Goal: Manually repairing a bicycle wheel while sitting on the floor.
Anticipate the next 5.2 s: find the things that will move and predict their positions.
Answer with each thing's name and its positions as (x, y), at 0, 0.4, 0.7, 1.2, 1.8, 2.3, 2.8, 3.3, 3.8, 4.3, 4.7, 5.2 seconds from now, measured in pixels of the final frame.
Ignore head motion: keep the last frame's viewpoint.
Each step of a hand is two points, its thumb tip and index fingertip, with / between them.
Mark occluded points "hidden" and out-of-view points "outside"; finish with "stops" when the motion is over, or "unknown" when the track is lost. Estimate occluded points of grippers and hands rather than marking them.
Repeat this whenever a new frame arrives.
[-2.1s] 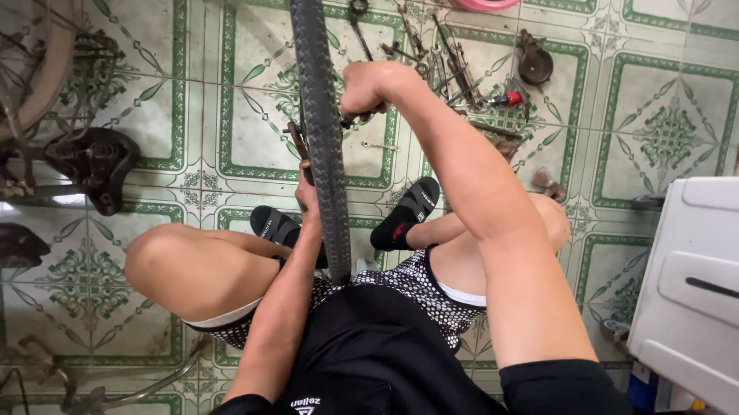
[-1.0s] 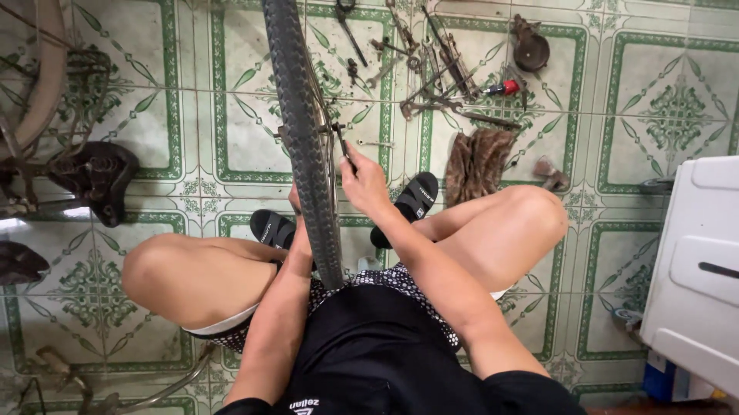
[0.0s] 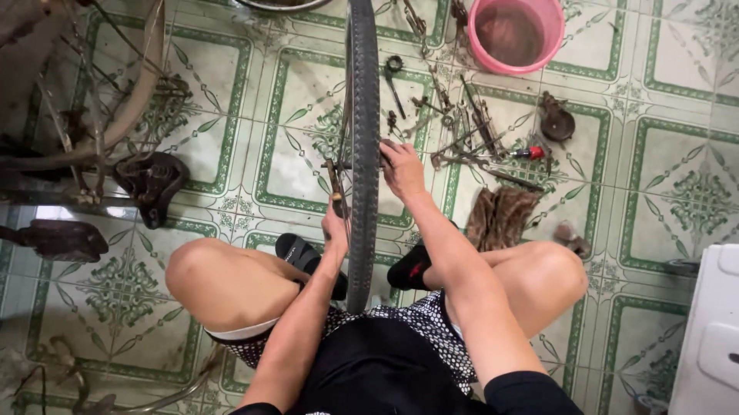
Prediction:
bicycle wheel with black tire: (363, 159) (357, 162) (352, 165) (351, 162) (366, 163) (348, 163) (340, 161) (335, 158) (334, 161) (329, 160) (329, 158) (345, 167)
dark open-end wrench: (385, 157) (400, 174) (403, 189) (389, 167) (392, 166) (383, 178) (371, 170) (378, 181) (373, 169) (370, 161) (372, 158) (392, 179)
pliers with yellow and black handles: (336, 190) (334, 185) (331, 187) (330, 185) (340, 188) (330, 176) hidden hidden hidden (337, 202) (330, 191) (323, 180)
left hand: (348, 210)/(338, 194) (344, 205)/(336, 192) (351, 204)/(339, 195) (335, 199)/(345, 189) (349, 202)/(349, 196) (352, 204)/(351, 196) (356, 207)/(358, 203) (337, 215)/(341, 213) (293, 245)/(299, 243) (313, 239)/(319, 239) (339, 212)/(344, 213) (342, 205)/(343, 196)
right hand: (383, 165)/(377, 144) (395, 184)/(396, 182) (403, 191)/(403, 186) (390, 170)/(393, 174) (388, 163)/(395, 168) (382, 169)/(390, 172) (372, 191)/(380, 190) (372, 185)/(372, 174) (369, 173)/(367, 160) (367, 165)/(362, 148) (370, 163)/(364, 144) (390, 184)/(392, 180)

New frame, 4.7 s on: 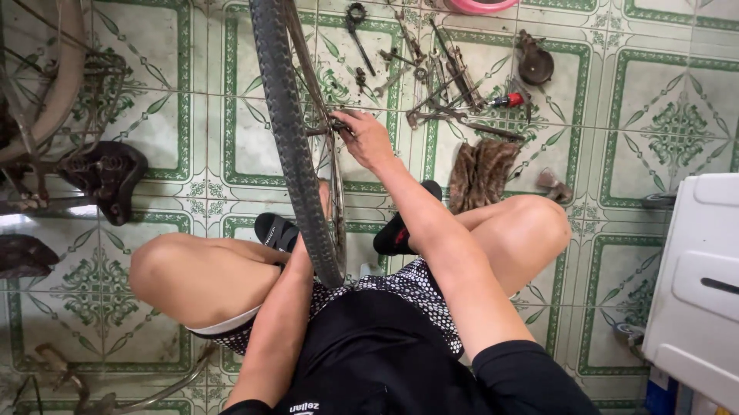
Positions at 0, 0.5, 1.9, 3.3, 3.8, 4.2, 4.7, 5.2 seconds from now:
bicycle wheel with black tire: (299, 131) (318, 139) (317, 140) (333, 130) (339, 126) (325, 137) (327, 132) (334, 136)
dark open-end wrench: (343, 127) (368, 147) (356, 141) hidden (373, 147) (372, 159) (366, 145) (365, 133)
pliers with yellow and black handles: (305, 166) (297, 155) (295, 155) (310, 173) (320, 158) (306, 162) stops
left hand: (318, 187)/(323, 188) (321, 180)/(320, 170) (321, 182)/(322, 174) (292, 183)/(315, 193) (332, 181)/(324, 170) (321, 175)/(324, 170) (313, 170)/(323, 169) (308, 173)/(322, 174)
right hand: (341, 132)/(332, 113) (365, 152)/(368, 148) (349, 134)/(358, 136) (352, 145)/(354, 142) (370, 156)/(373, 149) (371, 165)/(374, 161) (363, 157)/(364, 146) (367, 138)/(367, 131)

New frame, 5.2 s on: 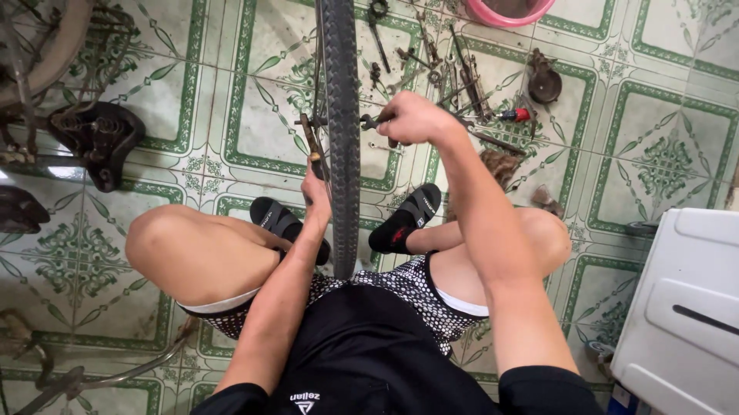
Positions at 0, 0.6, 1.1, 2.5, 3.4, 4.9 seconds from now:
bicycle wheel with black tire: (339, 123) (340, 123) (328, 124) (320, 122) (334, 122) (323, 120)
dark open-end wrench: (381, 123) (380, 120) (358, 121) (358, 126) (378, 123) (361, 126)
pliers with yellow and black handles: (312, 148) (313, 147) (304, 133) (295, 131) (309, 148) (302, 130)
left hand: (308, 157)/(322, 160) (323, 163)/(323, 162) (327, 163)/(326, 155) (316, 166)/(323, 161) (305, 158)/(322, 163) (318, 159)/(324, 154)
right hand: (383, 129)/(382, 122) (373, 113)/(380, 119) (366, 141)/(370, 137) (352, 130)/(353, 120) (378, 127)/(381, 122) (363, 148)/(367, 145)

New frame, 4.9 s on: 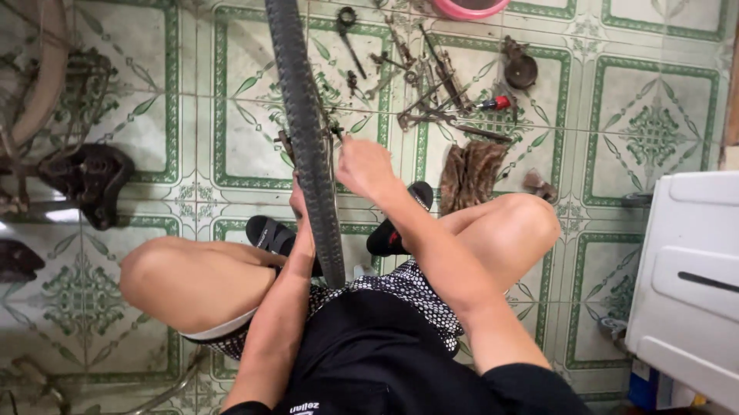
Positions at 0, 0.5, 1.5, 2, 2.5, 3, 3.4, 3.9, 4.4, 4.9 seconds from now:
bicycle wheel with black tire: (306, 135) (313, 132) (347, 182) (321, 142) (318, 141) (317, 141) (316, 144) (316, 143) (312, 143) (305, 146)
dark open-end wrench: (339, 136) (347, 145) (372, 194) (377, 165) (362, 141) (355, 140) (357, 137) (353, 137) (351, 136) (344, 145)
pliers with yellow and black handles: (286, 148) (294, 155) (326, 213) (297, 168) (297, 169) (296, 168) (296, 170) (296, 169) (292, 162) hidden
left hand: (306, 174)/(312, 168) (319, 175)/(315, 165) (336, 228)/(327, 216) (305, 180)/(308, 178) (299, 180)/(313, 179) (323, 186)/(309, 174) (316, 187)/(311, 177) (318, 187)/(310, 175) (318, 188)/(312, 178) (316, 192)/(319, 194)
right hand: (345, 157)/(349, 154) (343, 151)/(343, 144) (367, 196)/(366, 181) (378, 169)/(376, 160) (365, 152)/(368, 146) (364, 147)/(367, 143) (362, 133)/(368, 131) (351, 132)/(359, 132) (350, 128)/(354, 132) (350, 161)/(355, 163)

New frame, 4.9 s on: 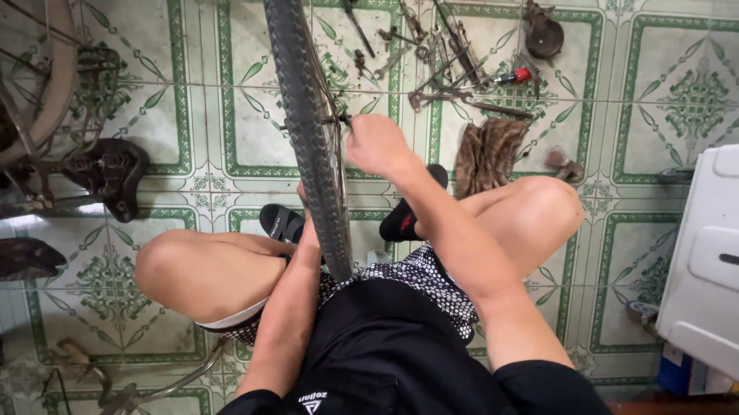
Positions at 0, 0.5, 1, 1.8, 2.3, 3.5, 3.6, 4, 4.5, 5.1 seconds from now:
bicycle wheel with black tire: (311, 124) (310, 124) (302, 120) (303, 123) (330, 123) (307, 130) (305, 131) (309, 128) (313, 107) (319, 118)
dark open-end wrench: (348, 121) (350, 141) (350, 127) (349, 116) (368, 128) (340, 126) (341, 127) (347, 129) (355, 131) (362, 149)
left hand: (324, 172)/(327, 174) (320, 170)/(325, 170) (325, 176)/(326, 182) (304, 165)/(314, 169) (300, 162)/(311, 166) (319, 178)/(325, 178) (325, 178)/(328, 184) (333, 180)/(335, 192) (334, 172)/(334, 180) (322, 160)/(324, 152)
right hand: (355, 137)/(361, 139) (345, 147)/(348, 130) (344, 130)/(341, 116) (349, 125)/(347, 111) (369, 129)/(369, 126) (341, 119)/(352, 123) (342, 117)/(351, 124) (351, 141)/(357, 136) (354, 141)/(355, 126) (355, 151)/(354, 141)

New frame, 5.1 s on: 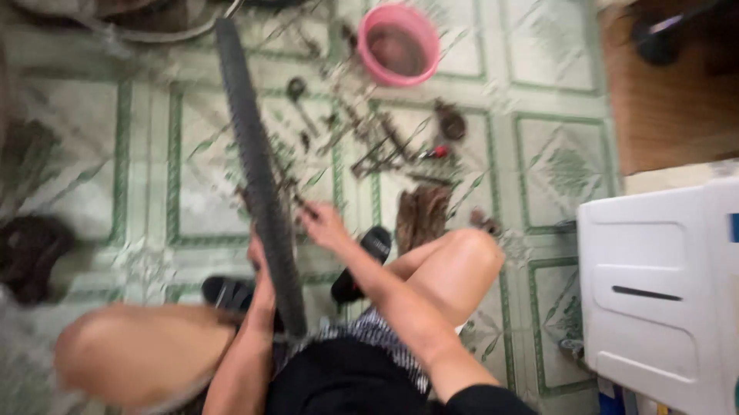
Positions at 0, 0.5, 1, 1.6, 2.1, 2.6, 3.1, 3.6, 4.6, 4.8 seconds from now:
bicycle wheel with black tire: (261, 182) (256, 186) (254, 190) (267, 186) (270, 185) (264, 189) (254, 192) stops
dark open-end wrench: (305, 207) (293, 185) (290, 181) (317, 190) (301, 185) (299, 176) (289, 189) (293, 202) (295, 195) (297, 197)
left hand: (265, 222)/(267, 214) (269, 229)/(264, 218) (255, 232)/(266, 224) (258, 227)/(263, 223) (258, 227)/(261, 222) (273, 233)/(267, 224) (265, 238)/(271, 240) (272, 237)/(274, 240) (258, 240)/(267, 251) (257, 240)/(266, 250)
right hand: (299, 210)/(297, 201) (288, 190)/(285, 177) (288, 187)/(279, 171) (317, 192)/(317, 192) (300, 185)/(304, 183) (298, 171)/(306, 174) (290, 176)/(291, 164) (295, 217)/(293, 193) (291, 204)/(291, 190) (291, 200)/(289, 190)

